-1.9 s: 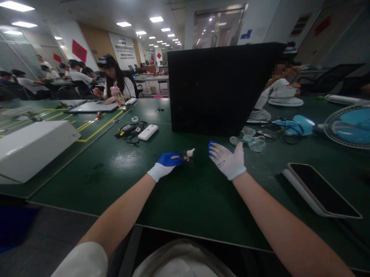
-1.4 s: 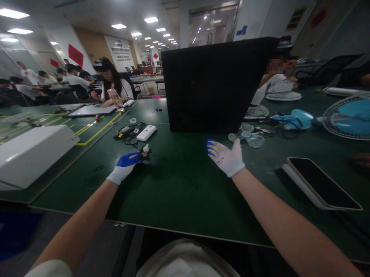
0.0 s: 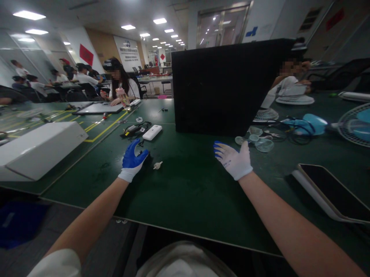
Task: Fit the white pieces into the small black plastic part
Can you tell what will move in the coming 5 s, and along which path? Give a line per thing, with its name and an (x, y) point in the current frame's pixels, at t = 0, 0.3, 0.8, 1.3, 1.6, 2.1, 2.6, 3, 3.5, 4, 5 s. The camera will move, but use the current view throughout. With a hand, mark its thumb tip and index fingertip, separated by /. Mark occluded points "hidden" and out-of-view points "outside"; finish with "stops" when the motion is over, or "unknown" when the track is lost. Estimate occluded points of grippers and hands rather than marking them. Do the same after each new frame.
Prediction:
small black plastic part: (148, 160) (157, 158) (194, 159) (217, 164) (205, 159) (199, 158) (208, 155) (182, 149) (189, 156) (192, 158) (197, 163)
bunch of white key-like pieces: (157, 165) (164, 167) (172, 168) (187, 169) (207, 171) (207, 171) (207, 171) (207, 171) (207, 171) (207, 171) hidden
left hand: (146, 151)/(139, 140) (164, 159)/(158, 144) (200, 159)/(199, 159) (223, 169)/(222, 154) (212, 162)/(210, 159) (194, 145)/(195, 148) (203, 157)/(208, 152) (177, 153)/(179, 149) (183, 160)/(185, 158) (184, 161)/(188, 160) (190, 164)/(194, 164)
right hand: (246, 141)/(220, 142) (246, 141)/(219, 142) (245, 141)/(220, 141) (246, 142)/(220, 141) (244, 141)/(219, 141) (204, 158)/(205, 145) (212, 152)/(211, 159) (216, 158)/(210, 154) (207, 166)/(204, 158) (209, 159)/(209, 160) (203, 159)/(201, 158)

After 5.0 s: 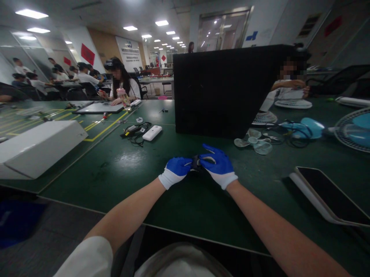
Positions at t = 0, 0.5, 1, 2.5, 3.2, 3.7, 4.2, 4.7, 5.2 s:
small black plastic part: (196, 164) (195, 164) (196, 165) (188, 157) (192, 160) (197, 167) (195, 163) stops
bunch of white key-like pieces: hidden hidden hidden hidden (209, 156) (200, 162) (201, 157) (201, 155) (200, 153)
left hand: (190, 165)/(193, 165) (189, 165)/(193, 165) (190, 167)/(193, 167) (182, 159)/(185, 159) (185, 162)/(188, 161) (189, 166)/(193, 167) (188, 164)/(191, 163) stops
right hand: (202, 160)/(200, 159) (201, 161)/(201, 158) (199, 167)/(200, 151) (224, 166)/(225, 166) (211, 154)/(209, 153) (204, 159)/(201, 156) unknown

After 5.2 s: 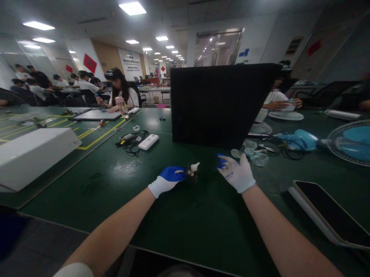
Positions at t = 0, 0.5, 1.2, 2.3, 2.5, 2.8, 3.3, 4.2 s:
small black plastic part: (191, 175) (191, 174) (186, 169) (137, 164) (133, 161) (128, 167) (137, 161) (207, 172)
bunch of white key-like pieces: (195, 167) (194, 166) (189, 162) (139, 158) (138, 162) (133, 171) (142, 169) hidden
left hand: (184, 176)/(188, 175) (185, 175)/(188, 174) (180, 172)/(183, 170) (132, 166)/(131, 162) (128, 166)/(130, 160) (122, 161)/(127, 154) (143, 163)/(136, 153) (213, 178)/(207, 172)

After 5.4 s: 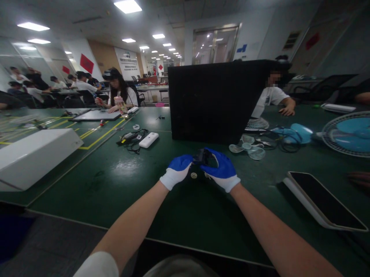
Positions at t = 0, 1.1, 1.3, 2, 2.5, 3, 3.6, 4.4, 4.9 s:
small black plastic part: (202, 158) (184, 156) (187, 159) (193, 168) (195, 169) (188, 158) (192, 164) (197, 171) (194, 166)
bunch of white key-like pieces: (194, 175) (194, 175) (198, 173) (203, 169) (207, 165) (214, 174) (207, 171) (198, 166) (196, 159)
left hand: (192, 160)/(195, 158) (179, 160)/(181, 159) (179, 162)/(182, 160) (188, 169)/(192, 169) (188, 169)/(192, 169) (182, 161)/(183, 161) (186, 166)/(188, 165) (190, 171)/(191, 173) (188, 166)/(190, 167)
right hand: (202, 165)/(205, 150) (192, 177)/(193, 170) (196, 174)/(196, 173) (199, 166)/(198, 166) (201, 165)/(203, 165) (211, 164)/(215, 165) (215, 164)/(211, 162) (201, 164)/(199, 162) (249, 149)/(221, 148)

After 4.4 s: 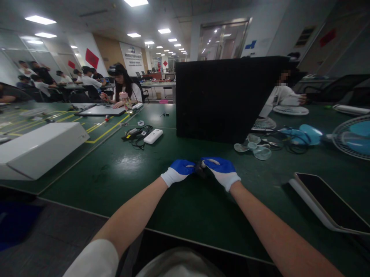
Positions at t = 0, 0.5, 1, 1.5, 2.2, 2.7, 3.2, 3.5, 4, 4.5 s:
small black plastic part: (201, 168) (198, 164) (197, 161) (197, 162) (166, 154) (140, 158) (137, 155) (147, 154) (153, 154) (170, 153)
bunch of white key-like pieces: (203, 164) (201, 157) (199, 154) (200, 154) (169, 148) (142, 153) (142, 160) (146, 160) (150, 165) (165, 176)
left hand: (194, 168)/(196, 170) (193, 164)/(194, 164) (191, 163)/(193, 162) (192, 163)/(193, 162) (167, 156)/(167, 154) (139, 156)/(142, 156) (131, 154)/(132, 148) (142, 146)/(136, 138) (154, 147)/(152, 143) (174, 151)/(170, 145)
right hand: (206, 161)/(204, 160) (256, 148)/(226, 147) (256, 149)/(226, 146) (255, 149)/(226, 146) (256, 149)/(229, 145) (254, 148)/(227, 146) (251, 148)/(226, 148) (249, 147)/(226, 146) (247, 147)/(224, 147) (246, 147)/(223, 147)

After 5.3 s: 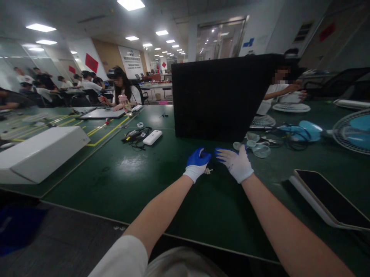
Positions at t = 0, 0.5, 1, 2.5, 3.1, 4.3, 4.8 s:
small black plastic part: (204, 156) (203, 158) (198, 162) (191, 164) (194, 163) (193, 164) (196, 168)
bunch of white key-like pieces: (208, 171) (199, 171) (199, 171) (196, 167) (206, 168) (202, 159) (198, 163)
left hand: (210, 154)/(203, 147) (198, 149)/(196, 145) (192, 162)/(197, 156) (186, 165)/(189, 165) (187, 165)/(190, 165) (187, 165)/(190, 166) (190, 168)/(192, 169)
right hand: (242, 145)/(219, 147) (202, 164)/(206, 146) (206, 161)/(201, 156) (198, 164)/(197, 166) (209, 156)/(207, 156) (207, 159)/(205, 157) (203, 162)/(200, 160)

